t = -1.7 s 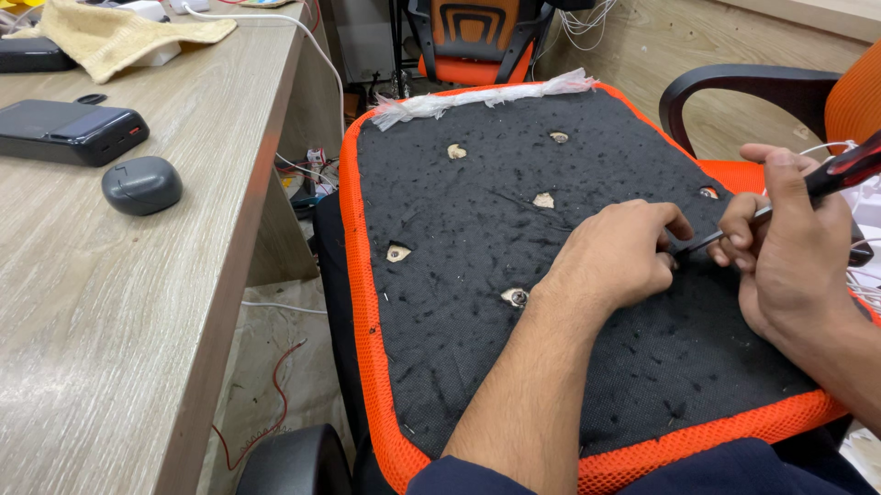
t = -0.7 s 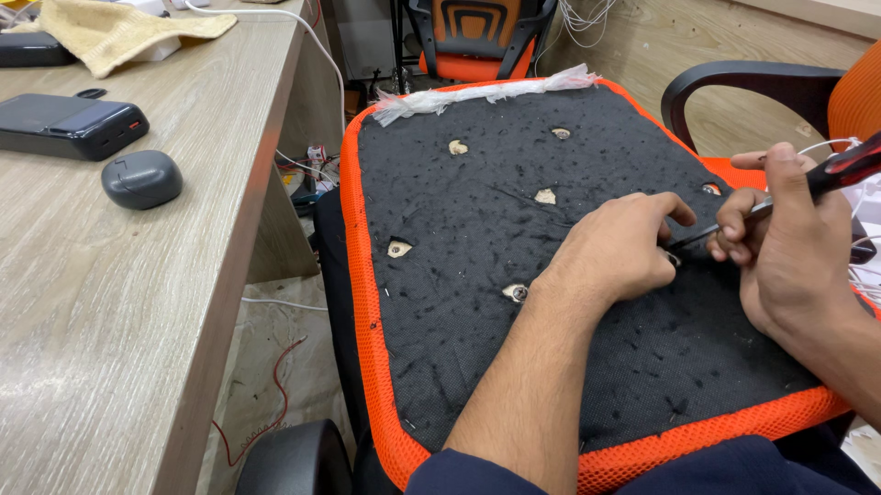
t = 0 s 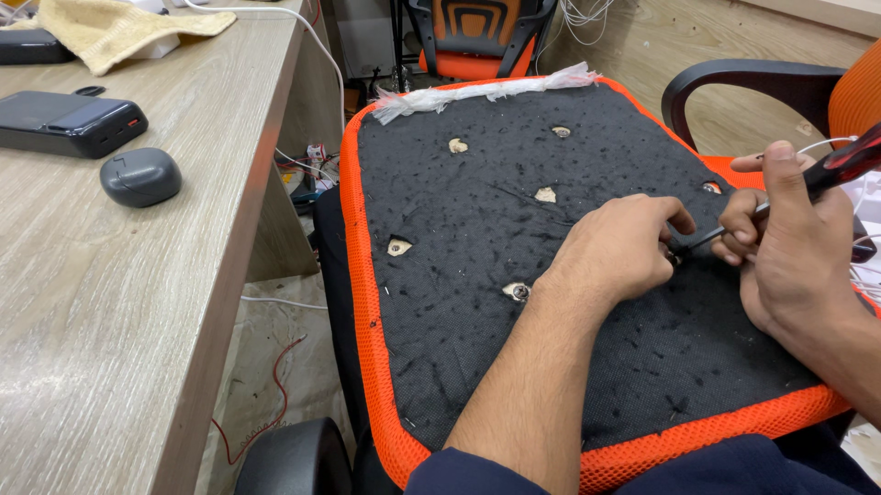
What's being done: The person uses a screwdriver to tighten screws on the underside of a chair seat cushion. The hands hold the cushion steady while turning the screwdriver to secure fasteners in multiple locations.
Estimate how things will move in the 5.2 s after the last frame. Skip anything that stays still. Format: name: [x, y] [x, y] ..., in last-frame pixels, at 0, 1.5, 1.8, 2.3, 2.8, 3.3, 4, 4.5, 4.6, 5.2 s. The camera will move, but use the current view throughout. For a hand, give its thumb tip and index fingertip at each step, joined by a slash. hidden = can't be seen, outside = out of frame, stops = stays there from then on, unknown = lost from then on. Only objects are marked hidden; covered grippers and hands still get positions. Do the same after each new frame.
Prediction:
red and black screwdriver: [818, 177] [819, 179] [813, 178] [751, 154] [822, 172] [831, 179] [806, 170] [824, 181] [830, 179] [822, 173]
left hand: [663, 262]/[686, 233] [667, 262]/[695, 244] [664, 262]/[688, 242] [661, 264]/[690, 237] [660, 264]/[695, 245] [658, 263]/[698, 250] [654, 264]/[675, 260] [681, 268]/[666, 254] stops
right hand: [784, 145]/[747, 169] [792, 147]/[752, 168] [784, 145]/[743, 165] [757, 158]/[721, 159] [765, 161]/[751, 141] [816, 150]/[768, 154] [776, 156]/[716, 178] [794, 151]/[738, 184] [802, 160]/[749, 182] [800, 147]/[750, 170]

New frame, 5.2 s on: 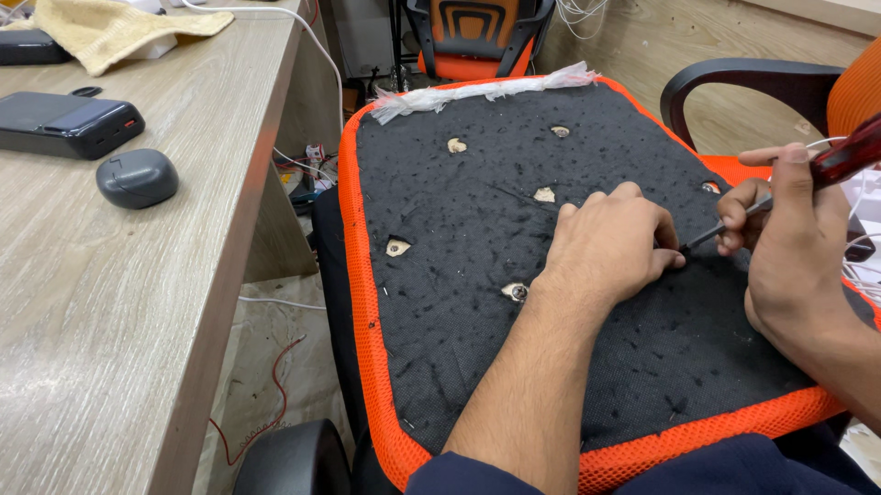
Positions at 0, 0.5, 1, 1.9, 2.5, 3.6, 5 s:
red and black screwdriver: [820, 172] [821, 172] [837, 170] [840, 173] [839, 173] [822, 166] [809, 165]
left hand: [677, 271]/[667, 254] [679, 269]/[662, 241] [677, 268]/[660, 241] [657, 265]/[669, 257] [661, 262]/[678, 247] [670, 262]/[697, 244] [679, 259]/[676, 239]
right hand: [799, 146]/[749, 170] [794, 147]/[746, 169] [815, 145]/[765, 175] [819, 151]/[769, 183] [817, 147]/[768, 177] [798, 149]/[768, 163] [780, 150]/[754, 159]

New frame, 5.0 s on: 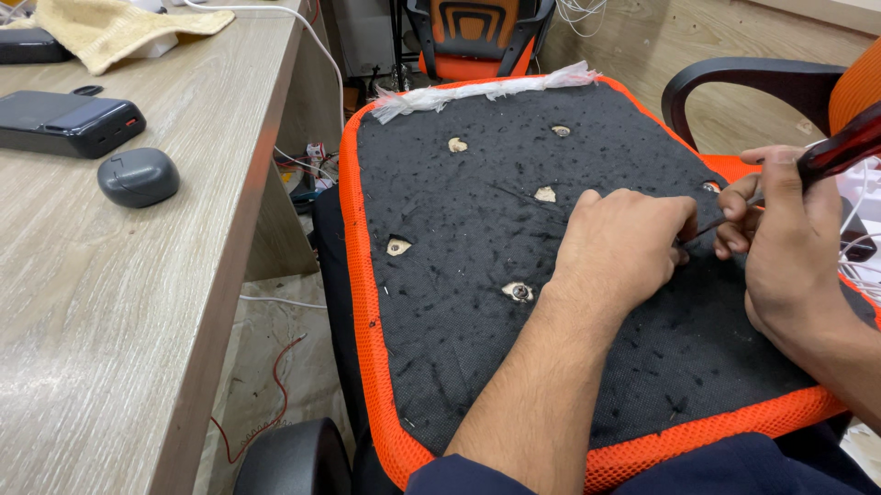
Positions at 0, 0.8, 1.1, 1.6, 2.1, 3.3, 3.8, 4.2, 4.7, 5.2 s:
red and black screwdriver: [811, 165] [810, 165] [810, 163] [809, 163] [807, 161] [803, 163] [784, 182] [762, 180] [757, 173] [749, 168]
black and orange chair seat cushion: [557, 249] [557, 249] [557, 249] [557, 249] [557, 249] [557, 249] [571, 250] [580, 246] [600, 242] [589, 250]
left hand: [680, 259]/[677, 238] [674, 257]/[689, 236] [676, 270]/[695, 241] [672, 249]/[679, 241] [667, 253]/[692, 249] [557, 279]/[552, 240] [493, 279]/[397, 206] [493, 261]/[413, 207] [477, 224]/[403, 203] [441, 241]/[350, 212]
right hand: [782, 150]/[756, 158] [780, 149]/[753, 159] [783, 148]/[752, 157] [778, 149]/[749, 159] [775, 147]/[742, 160] [776, 148]/[739, 165] [804, 146]/[755, 162] [784, 139]/[733, 158] [774, 134]/[718, 161] [759, 140]/[700, 169]

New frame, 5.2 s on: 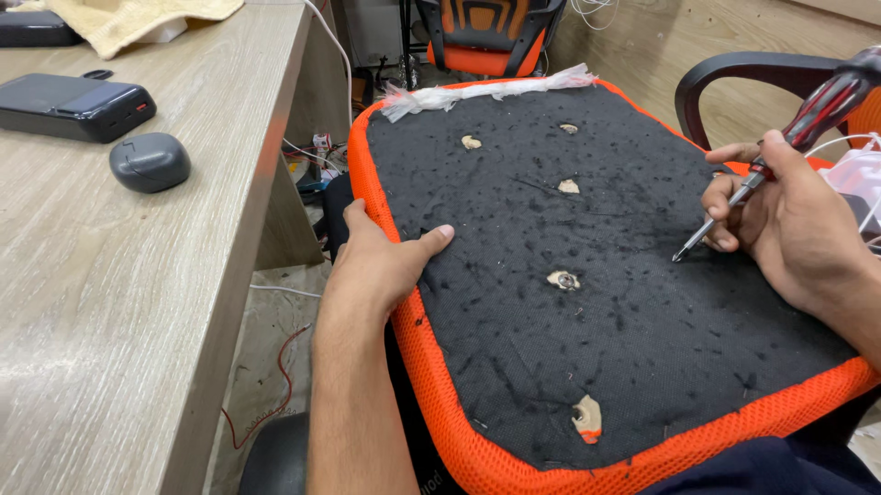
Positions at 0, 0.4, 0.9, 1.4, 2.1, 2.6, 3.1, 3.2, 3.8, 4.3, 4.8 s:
red and black screwdriver: [764, 165] [677, 138] [611, 137] [612, 154] [649, 146] [661, 152] [656, 152] [657, 153] [653, 154] [651, 153] [640, 152]
left hand: [449, 234]/[357, 203] [484, 174]/[465, 125] [535, 276]/[542, 247] [565, 283]/[562, 266] [580, 271]/[577, 264] [589, 273]/[586, 259] [570, 283]/[588, 263] [572, 282]/[585, 263] [547, 279]/[535, 244] [578, 274]/[588, 254] [578, 276]/[587, 252]
right hand: [776, 137]/[713, 165] [668, 123]/[613, 152] [585, 135]/[546, 157] [591, 158]/[556, 163] [643, 149]/[589, 153] [650, 146]/[607, 136] [650, 150]/[598, 152] [652, 150]/[598, 159] [647, 154]/[596, 168] [643, 152]/[588, 156] [637, 163]/[605, 154]

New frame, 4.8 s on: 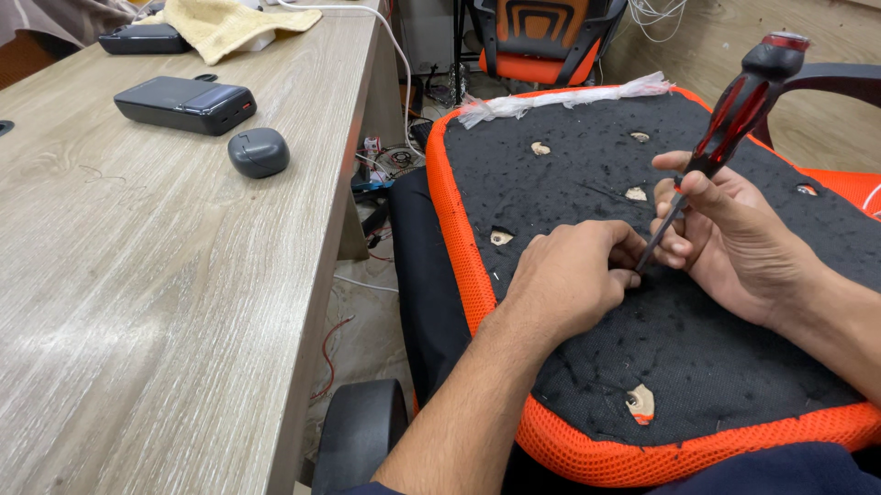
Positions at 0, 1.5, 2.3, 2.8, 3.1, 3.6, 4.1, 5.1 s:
red and black screwdriver: [702, 162] [697, 163] [702, 158] [704, 158] [705, 159] [711, 164] [714, 168] [681, 150]
right hand: [698, 173]/[664, 164] [709, 169]/[682, 174] [712, 168]/[692, 161] [711, 166]/[696, 161] [711, 166]/[688, 153] [721, 180]/[691, 158] [725, 182]/[700, 172] [671, 170]/[657, 106]

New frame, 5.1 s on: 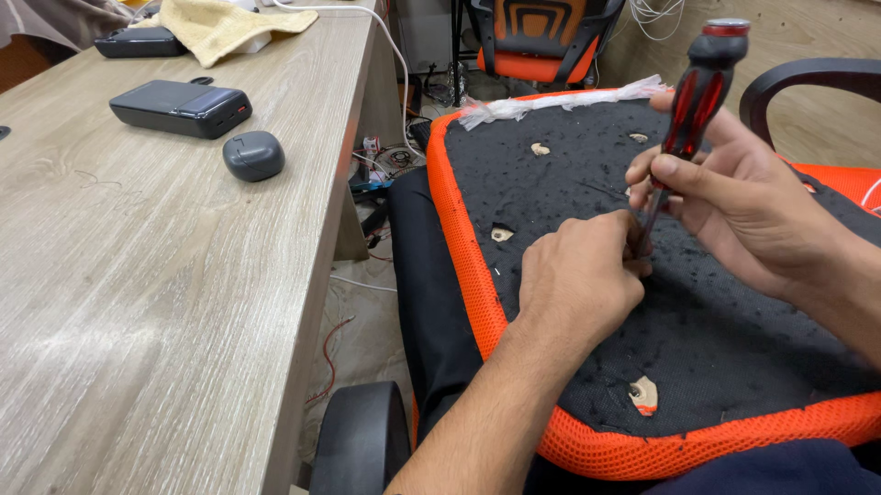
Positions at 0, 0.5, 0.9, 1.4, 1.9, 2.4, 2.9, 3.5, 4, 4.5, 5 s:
red and black screwdriver: [679, 147] [729, 134] [741, 137] [747, 160] [746, 144] [740, 140] [742, 143] [745, 144] [750, 150] [776, 146] [747, 133]
left hand: [641, 270]/[633, 258] [644, 271]/[638, 254] [648, 273]/[637, 255] [652, 273]/[642, 255] [649, 273]/[647, 262] [650, 276]/[644, 266] [681, 249]/[653, 262] [652, 262]/[656, 263] [651, 261]/[663, 253] [663, 260]/[663, 252] [661, 257]/[656, 250]
right hand: [669, 167]/[654, 103] [681, 118]/[664, 106] [692, 121]/[666, 110] [753, 101]/[718, 101] [678, 139]/[664, 121] [672, 144]/[656, 127] [678, 153]/[660, 137] [686, 158]/[671, 149] [688, 165]/[670, 161] [721, 113]/[724, 105] [695, 141]/[666, 117]

